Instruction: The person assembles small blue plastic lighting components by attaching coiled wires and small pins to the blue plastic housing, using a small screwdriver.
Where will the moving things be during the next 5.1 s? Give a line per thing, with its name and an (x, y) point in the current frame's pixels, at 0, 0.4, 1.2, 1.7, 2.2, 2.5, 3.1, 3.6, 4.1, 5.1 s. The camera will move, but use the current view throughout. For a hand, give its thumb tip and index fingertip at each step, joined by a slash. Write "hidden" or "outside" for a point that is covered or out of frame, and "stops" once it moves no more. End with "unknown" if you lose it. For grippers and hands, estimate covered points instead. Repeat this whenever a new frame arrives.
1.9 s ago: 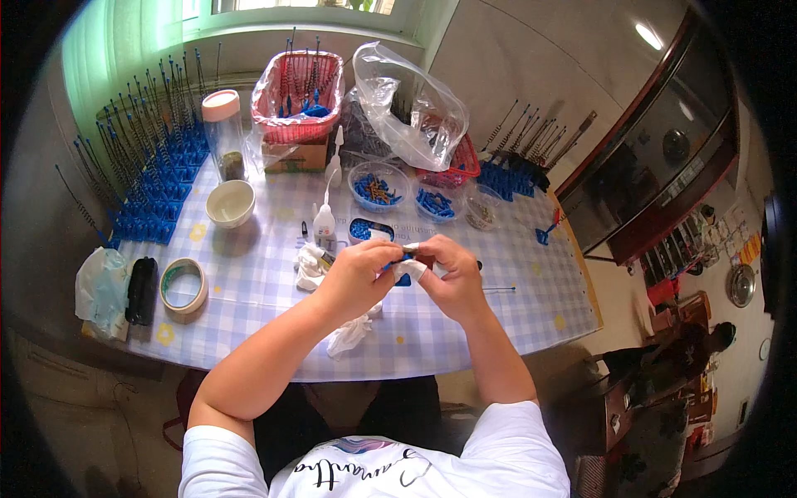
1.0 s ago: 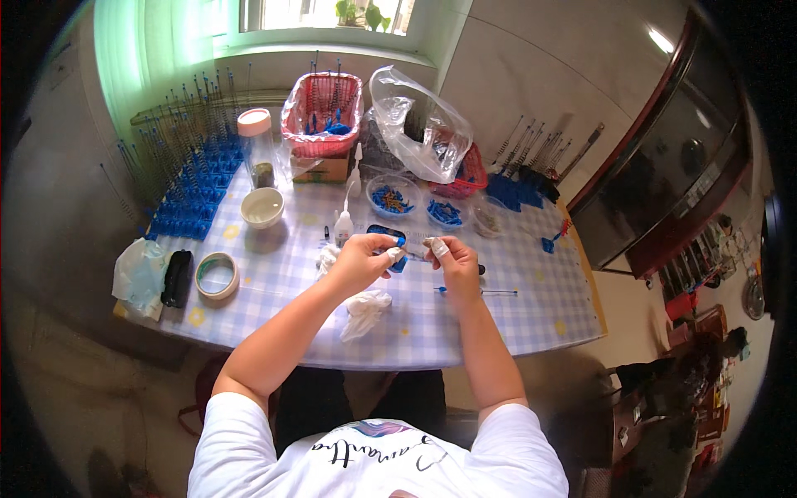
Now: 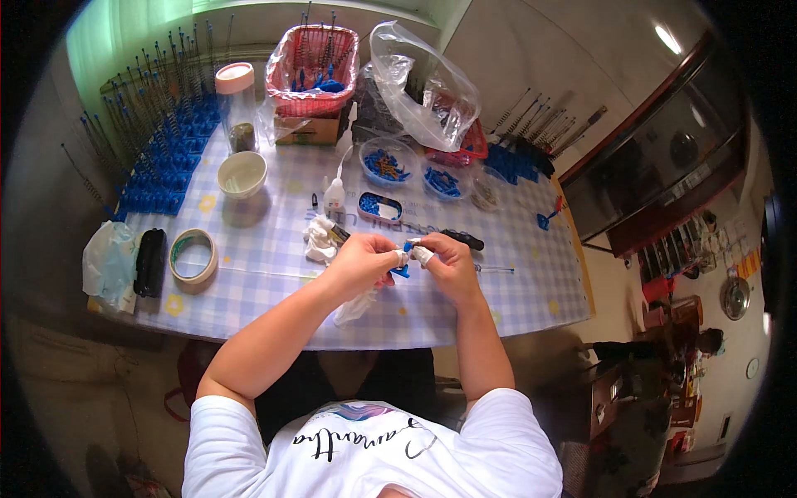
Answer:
blue plastic housing: (403, 261) (383, 252) (310, 207) (359, 225) (370, 230) stops
white glue bottle with long nozzle: (335, 197) (335, 197) (337, 196) (441, 201) (457, 208) (453, 200) (451, 199) stops
left hand: (405, 257)/(401, 259) (382, 256)/(382, 243) (309, 210)/(310, 198) (360, 222)/(362, 214) (369, 230)/(370, 222) stops
right hand: (416, 256)/(412, 248) (425, 249)/(419, 240) (337, 203)/(342, 193) (443, 212)/(443, 190) (468, 210)/(464, 194) (468, 203)/(463, 184) (469, 200)/(464, 182) stops

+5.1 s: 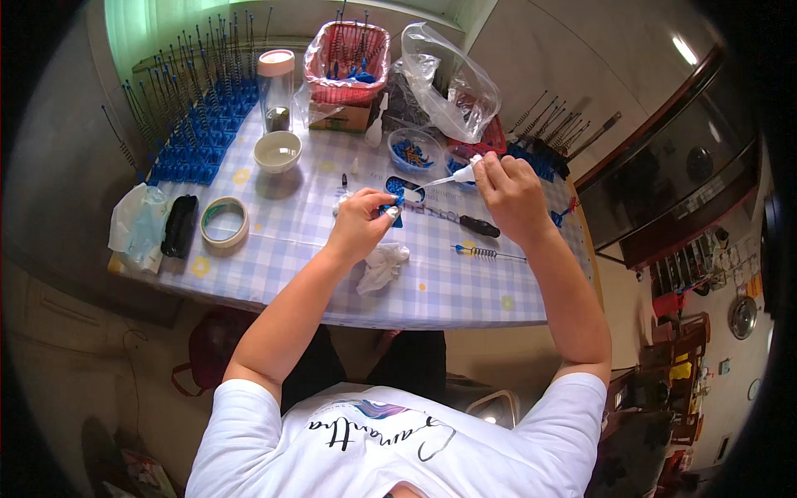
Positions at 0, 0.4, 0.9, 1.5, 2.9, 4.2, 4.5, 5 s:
blue plastic housing: (395, 212) (395, 211) (395, 211) (394, 210) (394, 209) (365, 202) (358, 205) (366, 210)
white glue bottle with long nozzle: (468, 173) (467, 172) (468, 173) (467, 171) (467, 170) (417, 160) (379, 168) (375, 177)
left hand: (393, 212)/(393, 204) (393, 212)/(393, 204) (393, 211)/(392, 204) (393, 210)/(392, 204) (391, 210)/(392, 203) (359, 202)/(363, 193) (351, 207)/(355, 196) (360, 213)/(364, 202)
right hand: (486, 181)/(482, 163) (486, 180)/(481, 161) (486, 180)/(480, 162) (486, 179)/(480, 161) (485, 177)/(479, 160) (417, 171)/(417, 158) (373, 178)/(377, 165) (384, 183)/(386, 168)

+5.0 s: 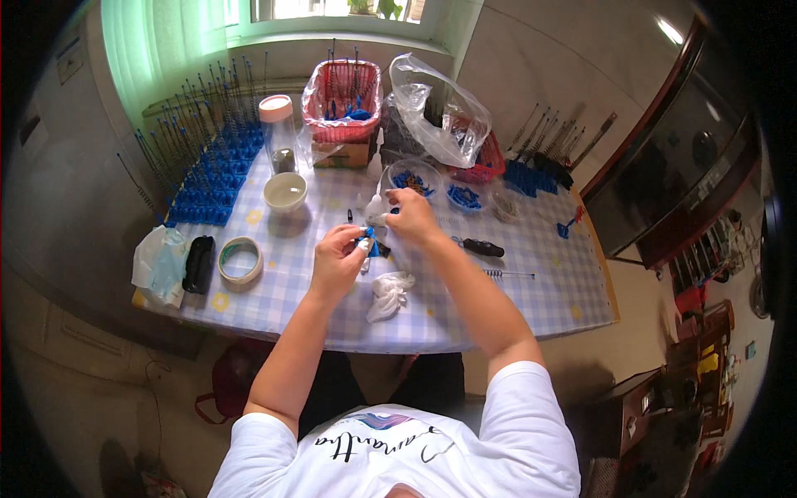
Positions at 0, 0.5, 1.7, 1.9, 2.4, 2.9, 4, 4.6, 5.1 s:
blue plastic housing: (370, 242) (404, 257) (399, 257) (399, 257) (398, 255) (398, 257) (410, 259) stops
coiled wire rod with blue tip: (494, 273) (488, 272) (464, 247) (465, 247) (454, 251) (454, 249) (456, 222) (454, 220) (450, 214)
left hand: (364, 244)/(368, 234) (401, 258)/(403, 250) (406, 262)/(405, 256) (405, 261)/(406, 254) (403, 261)/(406, 252) (403, 261)/(407, 251) (414, 262)/(413, 254) stops
right hand: (386, 214)/(387, 199) (477, 273)/(472, 264) (435, 265)/(431, 252) (434, 262)/(431, 249) (429, 263)/(424, 266) (427, 250)/(426, 252) (428, 238)/(430, 242) (426, 240)/(429, 243) (427, 245)/(429, 242)

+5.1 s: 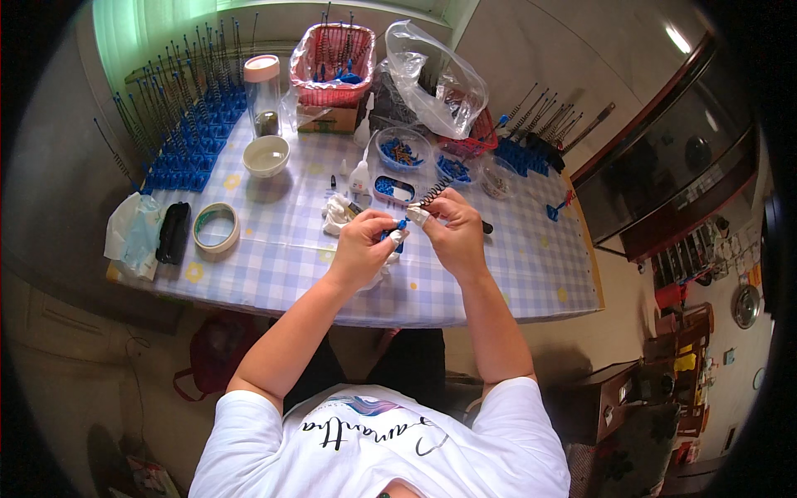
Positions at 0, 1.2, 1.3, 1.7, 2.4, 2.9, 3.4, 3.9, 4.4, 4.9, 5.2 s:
coiled wire rod with blue tip: (443, 186) (445, 184) (443, 184) (444, 184) (444, 184) (443, 184) (443, 183) (444, 183) (441, 183) (448, 190) (459, 187)

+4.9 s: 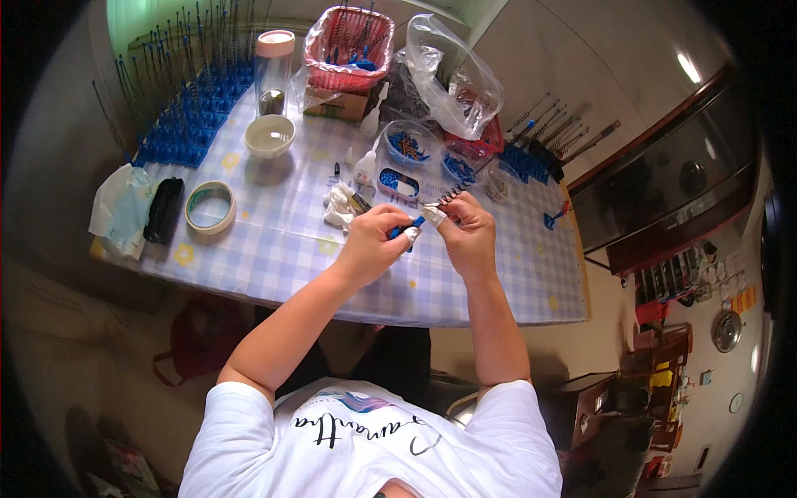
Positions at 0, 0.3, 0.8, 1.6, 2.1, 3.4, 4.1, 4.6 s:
blue plastic housing: (405, 230) (411, 232) (436, 263) (432, 270) (430, 269) (438, 268) stops
coiled wire rod with blue tip: (458, 190) (470, 190) (485, 225) (496, 231) stops
left hand: (411, 234)/(414, 225) (418, 234)/(418, 226) (430, 262)/(435, 251) (475, 239)/(488, 229) (477, 233)/(488, 224) (434, 262)/(439, 252) stops
right hand: (430, 215)/(432, 213) (438, 218)/(439, 214) (456, 251)/(458, 249) (457, 256)/(459, 250) (455, 254)/(457, 248) stops

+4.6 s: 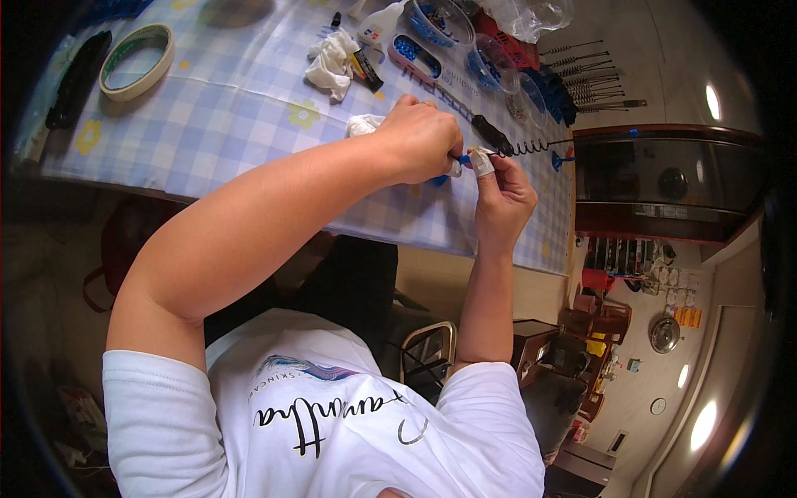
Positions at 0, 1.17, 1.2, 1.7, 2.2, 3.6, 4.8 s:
right hand: (477, 157)/(479, 157) (475, 160)/(479, 159) (474, 161)/(478, 160) (468, 170)/(474, 156) (465, 170)/(472, 157) (480, 164)/(487, 160) (471, 160)/(478, 164)

